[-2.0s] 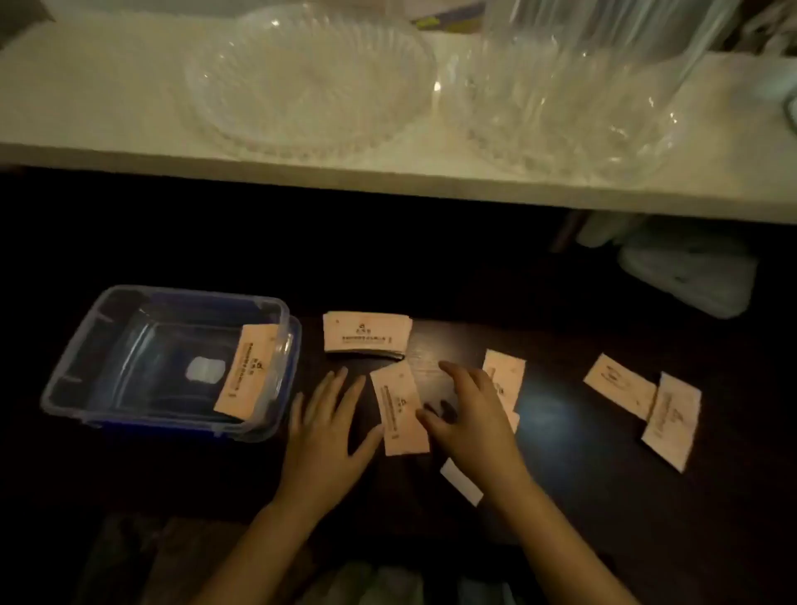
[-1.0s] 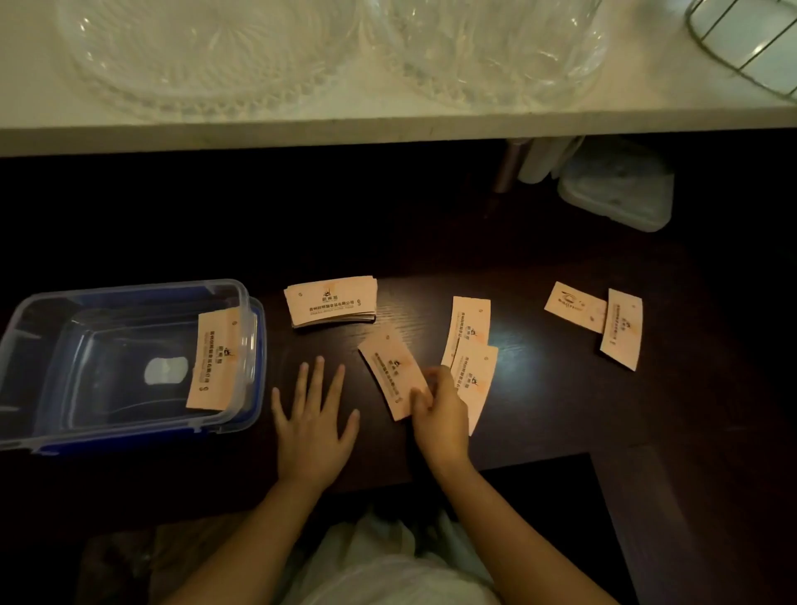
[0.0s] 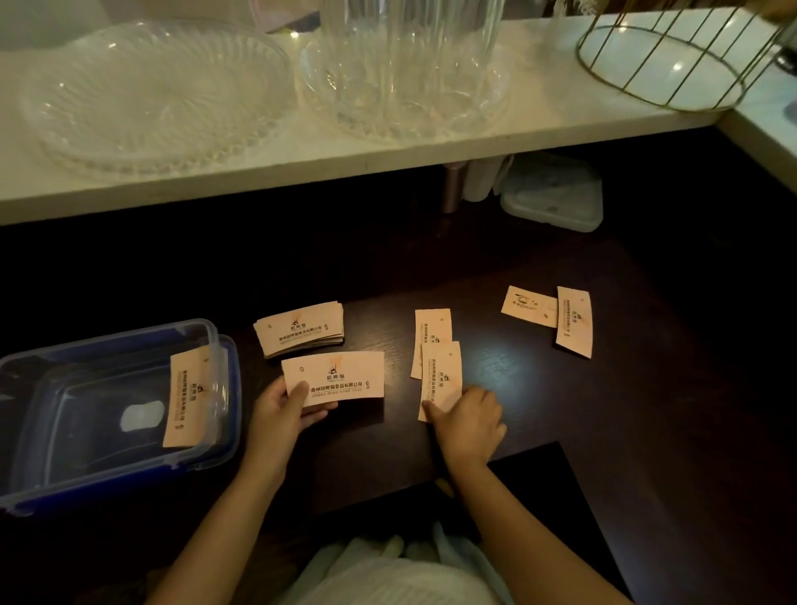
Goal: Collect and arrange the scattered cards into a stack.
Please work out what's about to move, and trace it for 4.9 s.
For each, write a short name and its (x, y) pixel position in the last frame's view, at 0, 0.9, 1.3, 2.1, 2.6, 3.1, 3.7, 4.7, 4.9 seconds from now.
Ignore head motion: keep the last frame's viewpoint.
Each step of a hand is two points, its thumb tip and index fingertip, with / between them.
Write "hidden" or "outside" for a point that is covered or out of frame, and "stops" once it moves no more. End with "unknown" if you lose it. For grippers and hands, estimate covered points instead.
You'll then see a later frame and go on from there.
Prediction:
pink printed card: (334, 377) (344, 341) (316, 358) hidden hidden hidden hidden hidden hidden
pink printed card: (441, 379) (380, 355) (361, 354) hidden hidden hidden hidden hidden hidden
pink printed card: (431, 334) (435, 346) (420, 342) (446, 328) (469, 338) (445, 336) hidden hidden hidden
pink printed card: (574, 321) (574, 321) (574, 321) (574, 321) (574, 321) (569, 314) (475, 328) (411, 339) (396, 349)
pink printed card: (530, 307) (530, 307) (530, 307) (530, 307) (530, 307) (530, 307) (530, 307) (523, 279) (465, 317)
left hand: (303, 381)/(311, 369) (337, 369)/(333, 355) (317, 387)/(309, 374) (420, 329)/(408, 313) (450, 339)/(443, 325) (430, 341)/(418, 329) (450, 334)/(444, 318) (394, 357)/(380, 345) (390, 355)/(378, 343)
right hand: (429, 400)/(467, 394) (434, 328)/(459, 317) (414, 364)/(446, 337) (470, 314)/(466, 275) (529, 311)/(536, 296) (576, 327)/(593, 323) (505, 309)/(495, 292) (542, 294)/(541, 273) (488, 312)/(482, 290)

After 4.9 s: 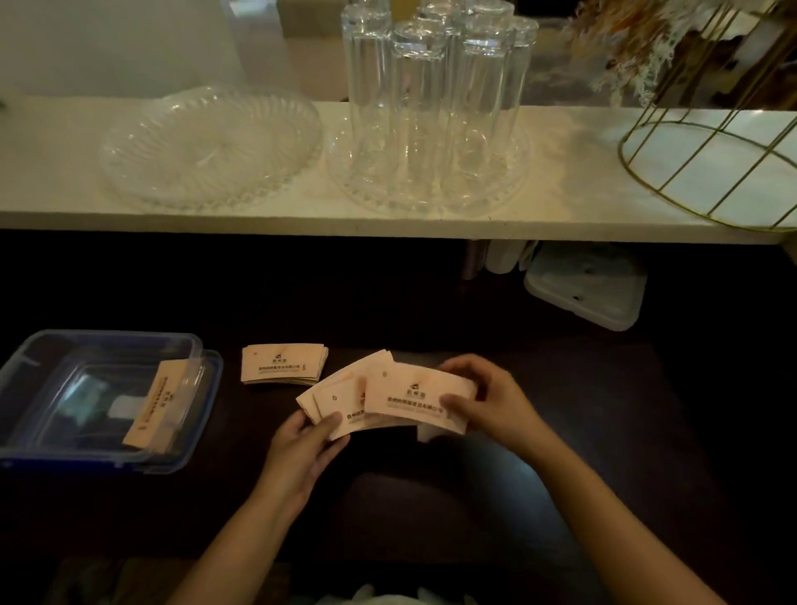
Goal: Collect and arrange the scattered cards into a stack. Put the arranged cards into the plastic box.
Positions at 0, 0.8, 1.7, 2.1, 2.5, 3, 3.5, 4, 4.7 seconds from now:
pink printed card: (420, 397) (334, 413) hidden hidden hidden hidden hidden hidden hidden
stack of pink cards: (283, 363) (283, 363) (300, 366) (318, 379) (376, 413) (394, 419) (394, 431) (392, 429) (371, 397)
left hand: (337, 415)/(332, 400) (298, 429)/(296, 411) (272, 368)/(260, 358) (294, 399)/(284, 368) (362, 438)/(343, 387) (346, 415)/(351, 389) (357, 409)/(363, 390) (374, 450)/(369, 402) (363, 392)/(362, 380)
right hand: (442, 399)/(438, 374) (362, 417)/(365, 388) (321, 367)/(337, 354) (344, 388)/(349, 345) (410, 435)/(414, 371) (416, 444)/(434, 391) (418, 457)/(428, 408) (419, 454)/(427, 408) (367, 416)/(375, 415)

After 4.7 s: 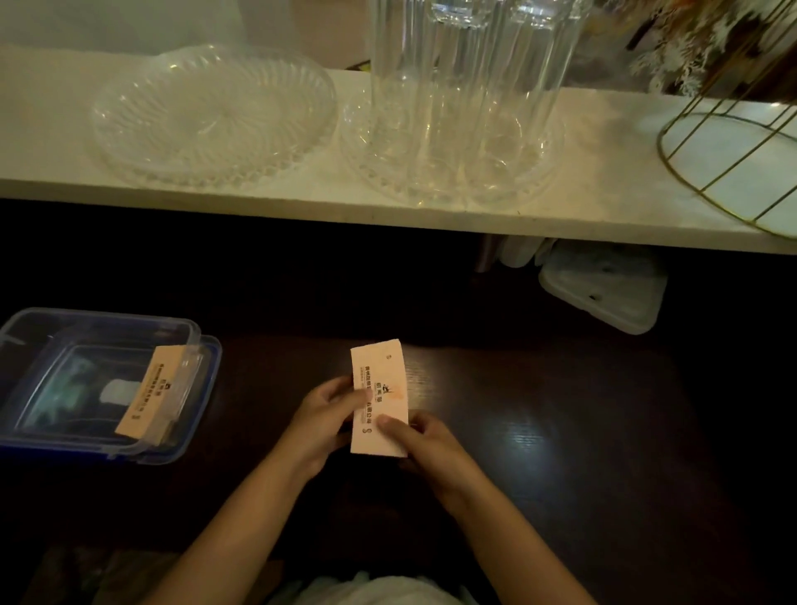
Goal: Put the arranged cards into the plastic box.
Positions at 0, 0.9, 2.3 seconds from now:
stack of pink cards: (380, 398) (158, 394) (122, 389)
left hand: (371, 392)/(370, 377) (155, 387)/(155, 370) (122, 384)/(134, 376)
right hand: (376, 419)/(383, 415) (170, 380)/(176, 371) (116, 429)/(155, 402)

